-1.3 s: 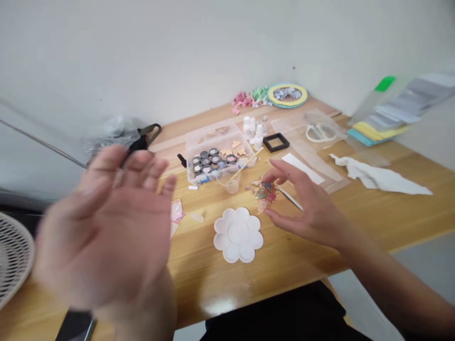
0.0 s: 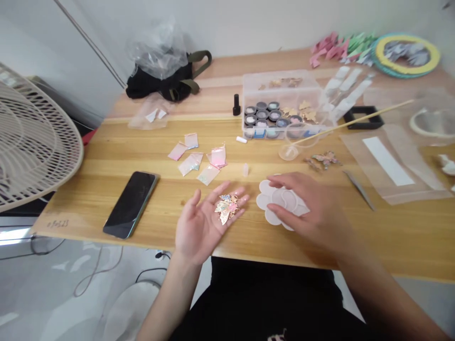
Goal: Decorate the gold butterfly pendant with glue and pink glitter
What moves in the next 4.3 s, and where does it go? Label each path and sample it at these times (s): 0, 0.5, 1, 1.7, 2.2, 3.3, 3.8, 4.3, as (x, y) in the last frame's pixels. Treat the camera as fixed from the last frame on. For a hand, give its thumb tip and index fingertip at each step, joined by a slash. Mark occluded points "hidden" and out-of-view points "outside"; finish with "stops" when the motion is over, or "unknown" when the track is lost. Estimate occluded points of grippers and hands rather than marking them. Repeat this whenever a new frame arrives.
gold butterfly pendant with glitter: (227, 207) (246, 208) (298, 185) (258, 167) stops
left hand: (203, 184)/(231, 183) (221, 181)/(250, 179) (267, 185)/(267, 180) (247, 200)/(251, 199) (261, 200)/(261, 198) (251, 205)/(252, 203) (250, 192)/(251, 183) (203, 84)/(252, 86)
right hand: (270, 200)/(266, 181) (252, 213)/(247, 182) (301, 192)/(311, 150) (267, 172)/(256, 150) (285, 173)/(277, 164) (327, 176)/(318, 172) (361, 189)/(355, 196) unknown

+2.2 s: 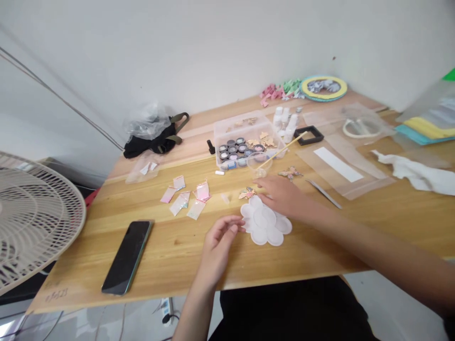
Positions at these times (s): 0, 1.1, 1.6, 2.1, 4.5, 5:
black curved tweezers: (324, 193) hidden (318, 188) hidden hidden (296, 192)
left hand: (237, 222)/(239, 220) (231, 228)/(234, 226) (222, 217)/(226, 209) (162, 162)/(194, 152) unknown
right hand: (258, 192)/(252, 186) (290, 188)/(285, 185) (324, 192)/(322, 199) unknown

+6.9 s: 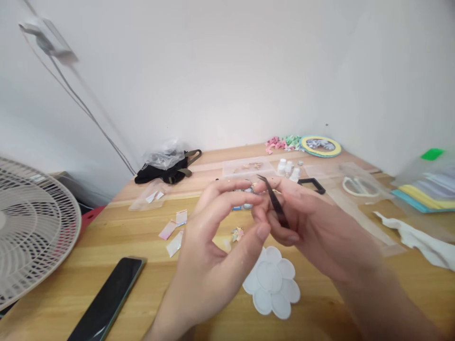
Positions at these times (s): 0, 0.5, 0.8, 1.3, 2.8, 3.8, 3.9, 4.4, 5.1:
black curved tweezers: (275, 202) (272, 202) (296, 186) (285, 196) (287, 196) (290, 205) (291, 205) (293, 204) (292, 202)
left hand: (264, 224)/(271, 203) (262, 200)/(266, 214) (216, 175)/(244, 174) (184, 173)/(242, 164) (182, 179)/(247, 197) (194, 184)/(277, 197) (195, 184)/(278, 196) (193, 183)/(282, 197) (188, 181)/(282, 194)
right hand: (273, 184)/(260, 200) (247, 238)/(242, 186) (285, 192)/(273, 173) (280, 198)/(263, 190) (304, 203)/(292, 194) (304, 208)/(288, 205) (304, 210)/(288, 205) (314, 216)/(295, 213) (314, 219)/(296, 205)

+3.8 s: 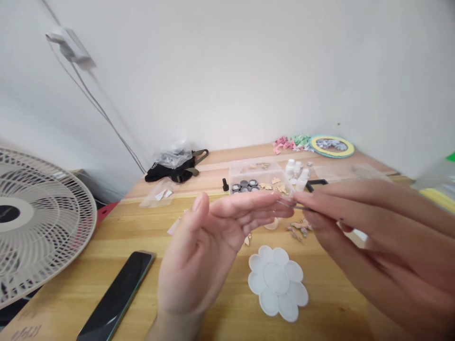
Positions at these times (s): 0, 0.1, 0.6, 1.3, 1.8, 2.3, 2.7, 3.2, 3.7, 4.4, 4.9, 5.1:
black curved tweezers: (299, 206) (300, 206) (302, 204) (302, 202) (301, 210) (300, 207) (305, 199) (304, 198) (310, 201) (308, 201) stops
left hand: (205, 183)/(287, 197) (205, 183)/(288, 196) (203, 182)/(293, 198) (199, 180)/(292, 194) (203, 180)/(297, 198) (199, 182)/(291, 199) (202, 191)/(284, 193) (178, 207)/(290, 200) (199, 213)/(297, 202) (191, 209)/(295, 201) (194, 207)/(293, 199) (208, 213)/(294, 199)
right hand: (315, 209)/(298, 205) (315, 211)/(298, 205) (325, 218)/(305, 214) (325, 221)/(306, 206) (322, 224)/(305, 222) (322, 222)/(309, 218) (320, 211)/(306, 193) (319, 210)/(306, 197) (326, 210)/(312, 205) (318, 211)/(309, 204) (319, 211)/(304, 200) (319, 210)/(304, 198)

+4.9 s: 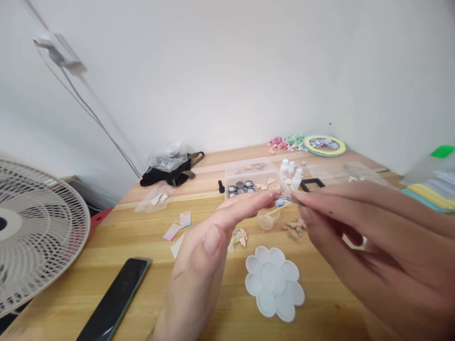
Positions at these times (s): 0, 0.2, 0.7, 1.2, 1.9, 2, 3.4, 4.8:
left hand: (184, 212)/(280, 201) (197, 218)/(281, 200) (235, 230)/(283, 198) (219, 218)/(279, 202) (214, 220)/(274, 200) (215, 221)/(274, 200) (246, 232)/(290, 208) (206, 204)/(277, 205)
right hand: (306, 211)/(292, 201) (306, 211)/(293, 199) (309, 206)/(300, 210) (311, 207)/(305, 210) (308, 208)/(303, 213) (307, 208)/(303, 214) (305, 210)/(297, 218) (309, 205)/(305, 217)

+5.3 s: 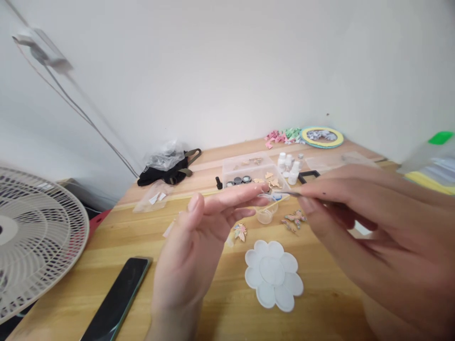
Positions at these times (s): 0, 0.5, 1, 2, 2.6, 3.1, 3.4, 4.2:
black curved tweezers: (299, 195) (305, 202) (301, 204) (293, 197) (305, 193) (298, 203) (294, 203) hidden
left hand: (194, 186)/(264, 193) (201, 203)/(272, 194) (235, 218)/(280, 197) (243, 222)/(282, 197) (231, 210)/(275, 200) (234, 200)/(280, 200) (242, 211)/(281, 198) (262, 206)/(270, 199)
right hand: (312, 195)/(300, 204) (300, 197)/(290, 202) (298, 202)/(289, 213) (301, 198)/(296, 207) (310, 194)/(301, 205) (299, 200)/(294, 215) (298, 201)/(287, 207) unknown

